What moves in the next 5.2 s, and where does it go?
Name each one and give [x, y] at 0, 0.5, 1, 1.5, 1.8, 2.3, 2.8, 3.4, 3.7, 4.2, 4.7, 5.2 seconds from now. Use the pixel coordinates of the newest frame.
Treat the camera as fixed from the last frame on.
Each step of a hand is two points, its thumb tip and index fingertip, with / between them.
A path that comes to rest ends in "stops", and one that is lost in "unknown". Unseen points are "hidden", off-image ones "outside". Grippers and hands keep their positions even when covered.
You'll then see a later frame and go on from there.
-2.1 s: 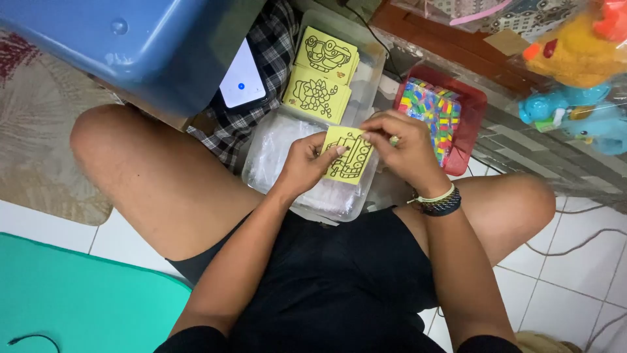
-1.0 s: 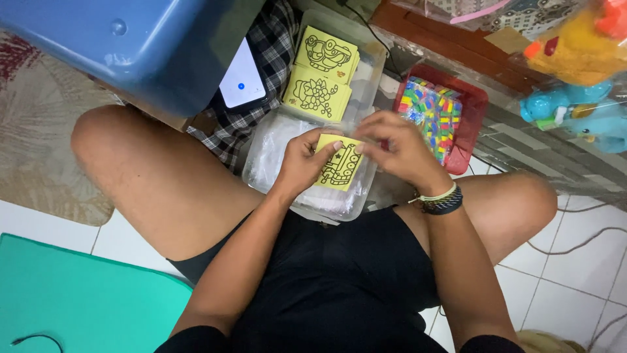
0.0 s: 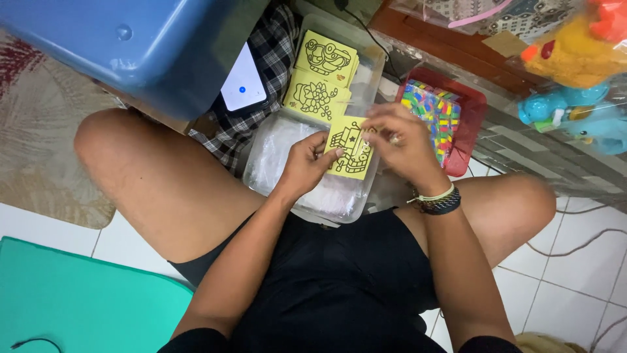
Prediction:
yellow tank picture card: [351, 148] [351, 148] [347, 142] [343, 164] [339, 168] [341, 166] [343, 166] [348, 169] [348, 170] [347, 168] [351, 174] [347, 177]
clear plastic bag: [351, 148] [352, 144] [349, 137] [344, 158] [340, 163] [342, 162] [344, 162] [348, 167] [348, 166] [348, 165] [351, 173] [348, 174]
left hand: [341, 153]/[343, 143] [340, 150]/[340, 142] [336, 143]/[336, 132] [335, 146]/[336, 132] [336, 148]/[335, 134] [336, 146]/[339, 134] [332, 144]/[336, 133] [334, 145]/[339, 137] [335, 146]/[341, 138] [337, 152]/[344, 144] [346, 167]/[348, 157] [342, 161]/[345, 151]
right hand: [360, 138]/[359, 125] [362, 136]/[374, 92] [361, 134]/[369, 136] [365, 133]/[364, 131] [357, 139]/[356, 135] [360, 142]/[359, 138] [362, 137]/[360, 133] [363, 139]/[356, 133] [362, 140]/[356, 135] [360, 144]/[354, 138] [355, 147]/[348, 140] [358, 139]/[353, 140]

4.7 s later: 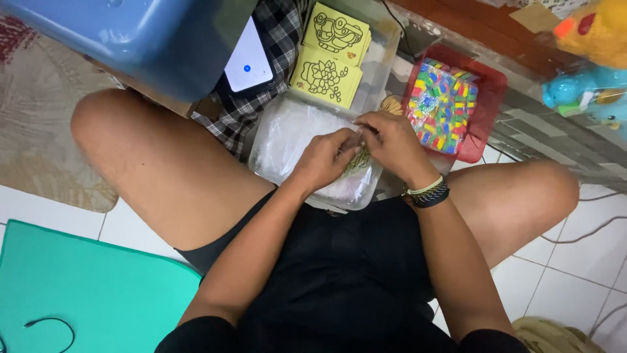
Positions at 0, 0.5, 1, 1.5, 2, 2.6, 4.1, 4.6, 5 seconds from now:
yellow tank picture card: [359, 160] [354, 164] [352, 156] [345, 147] [342, 146] [352, 151] [355, 151] [358, 139] [356, 149]
clear plastic bag: [359, 159] [355, 160] [353, 152] [347, 138] [344, 140] [354, 148] [358, 146] [362, 135] [359, 145]
small multicolored paint strip: hidden hidden hidden hidden hidden [394, 126] [367, 142] [361, 133] [357, 160]
left hand: [353, 153]/[356, 143] [350, 146]/[353, 136] [349, 137]/[345, 108] [340, 131]/[334, 109] [340, 135]/[339, 112] [350, 146]/[357, 126] [354, 146]/[355, 120] [341, 146]/[347, 133] [345, 137]/[351, 131]
right hand: [363, 132]/[356, 124] [367, 124]/[362, 124] [368, 120]/[367, 114] [406, 126]/[434, 113] [449, 112]/[444, 111] [410, 119]/[396, 114] [381, 133]/[379, 135] [394, 119]/[387, 121] [383, 128]/[381, 124]

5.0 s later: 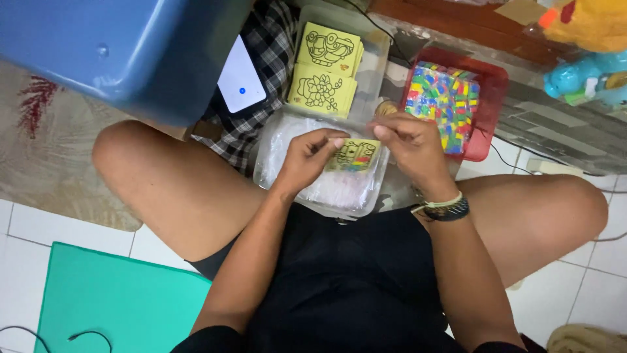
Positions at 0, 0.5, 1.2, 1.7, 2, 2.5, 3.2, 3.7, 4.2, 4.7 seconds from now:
yellow tank picture card: [353, 155] [347, 155] [347, 142] [368, 106] [431, 94] [605, 255] [463, 250] hidden hidden hidden
clear plastic bag: [355, 150] [349, 150] [350, 141] [368, 106] [431, 94] [605, 255] [463, 250] hidden hidden hidden
small multicolored paint strip: [355, 165] [354, 170] [357, 159] [461, 202] [519, 226] [608, 263] hidden hidden hidden hidden
left hand: [340, 144]/[346, 137] [334, 142]/[338, 124] [323, 137]/[321, 128] [342, 89]/[340, 87] [390, 105]/[387, 104] [500, 242]/[540, 208] [544, 237]/[523, 174] [538, 235]/[530, 183] [335, 167]/[335, 150] [305, 165]/[308, 154]
right hand: [375, 132]/[374, 127] [372, 110]/[374, 108] [366, 132]/[372, 131] [398, 113]/[404, 103] [471, 104]/[472, 107] [605, 244]/[602, 239] [468, 257]/[479, 251] [499, 236]/[499, 231] [559, 178]/[561, 169] [340, 177]/[347, 154]

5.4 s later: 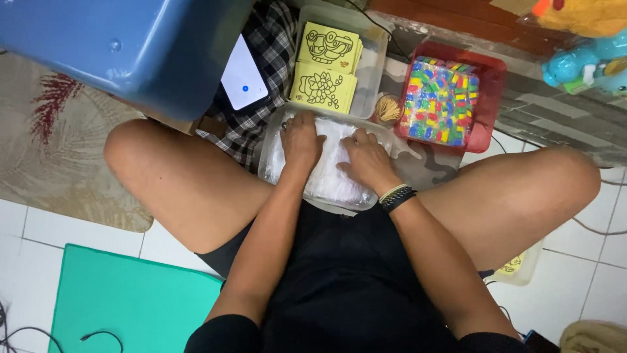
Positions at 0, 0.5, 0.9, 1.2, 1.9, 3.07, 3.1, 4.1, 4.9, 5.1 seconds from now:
clear plastic bag: hidden [321, 151] [342, 154] [347, 152] [342, 147] [357, 134] [359, 131] [351, 140] [350, 149] [349, 151]
left hand: [322, 137]/[311, 118] [319, 127]/[319, 119] [335, 142]/[339, 124] [347, 148]/[340, 115] [339, 144]/[338, 131] [347, 141]/[355, 132] [346, 140]/[355, 131] [340, 132]/[345, 116] [341, 139]/[349, 124] [343, 139]/[350, 121]
right hand: [342, 165]/[346, 143] [345, 163]/[348, 145] [357, 149]/[364, 120] [358, 133]/[360, 130] [352, 138]/[370, 97] [361, 125]/[366, 122] [364, 122]/[367, 112] [362, 140]/[376, 98] [355, 142]/[358, 132] [355, 143]/[361, 138]

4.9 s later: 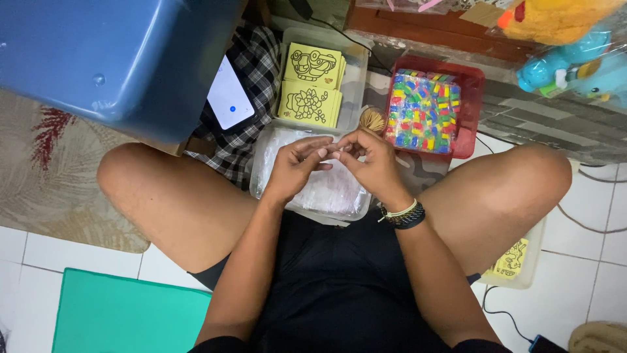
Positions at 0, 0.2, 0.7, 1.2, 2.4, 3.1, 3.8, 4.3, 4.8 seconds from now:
yellow flower picture card: [308, 104] [308, 104] [308, 104] [298, 103] [357, 104] [355, 118] [334, 157] [322, 159] [312, 163]
clear plastic bag: [331, 161] [331, 163] [326, 173] [290, 144] [314, 154] [326, 167] [334, 168] [324, 164] [316, 163]
left hand: [323, 152]/[330, 137] [324, 152]/[330, 134] [325, 160]/[331, 146] [294, 142]/[294, 132] [318, 156]/[322, 139] [325, 165]/[331, 145] [325, 167]/[330, 156] [321, 159]/[324, 148] [315, 152]/[318, 140]
right hand: [336, 155]/[338, 144] [336, 155]/[341, 150] [336, 155]/[335, 150] [319, 110]/[318, 95] [387, 91]/[391, 76] [375, 100]/[371, 87] [343, 133]/[331, 135] [327, 137]/[320, 126] [331, 151]/[327, 145]

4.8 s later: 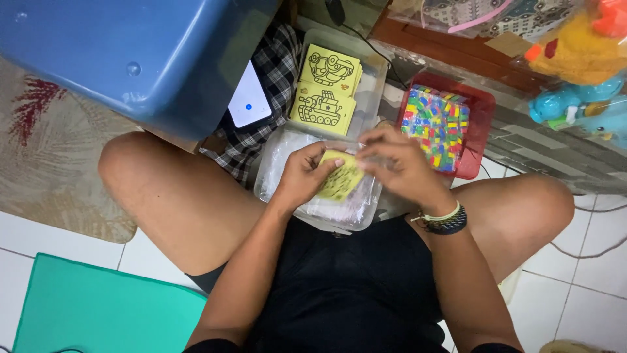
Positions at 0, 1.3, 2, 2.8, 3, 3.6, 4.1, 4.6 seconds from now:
yellow flower picture card: [340, 176] [328, 161] [330, 163] [333, 161] [338, 164] [354, 175] stops
clear plastic bag: [340, 176] [329, 154] [332, 154] [335, 154] [341, 156] [358, 170] [359, 173] [353, 169]
small multicolored paint strip: hidden hidden hidden [426, 121] [418, 139] [391, 155] [373, 168] [363, 167]
left hand: [338, 164]/[342, 151] [332, 160]/[328, 151] [330, 161]/[329, 148] [332, 160]/[333, 150] [337, 160]/[337, 152] [351, 176]/[355, 167] [355, 176]/[358, 163] [352, 176]/[357, 158]
right hand: [360, 166]/[356, 159] [417, 143]/[428, 132] [403, 144]/[408, 142] [437, 127]/[447, 126] [429, 142]/[436, 132] [399, 152]/[394, 146] [382, 156]/[375, 148] [373, 156]/[370, 150]

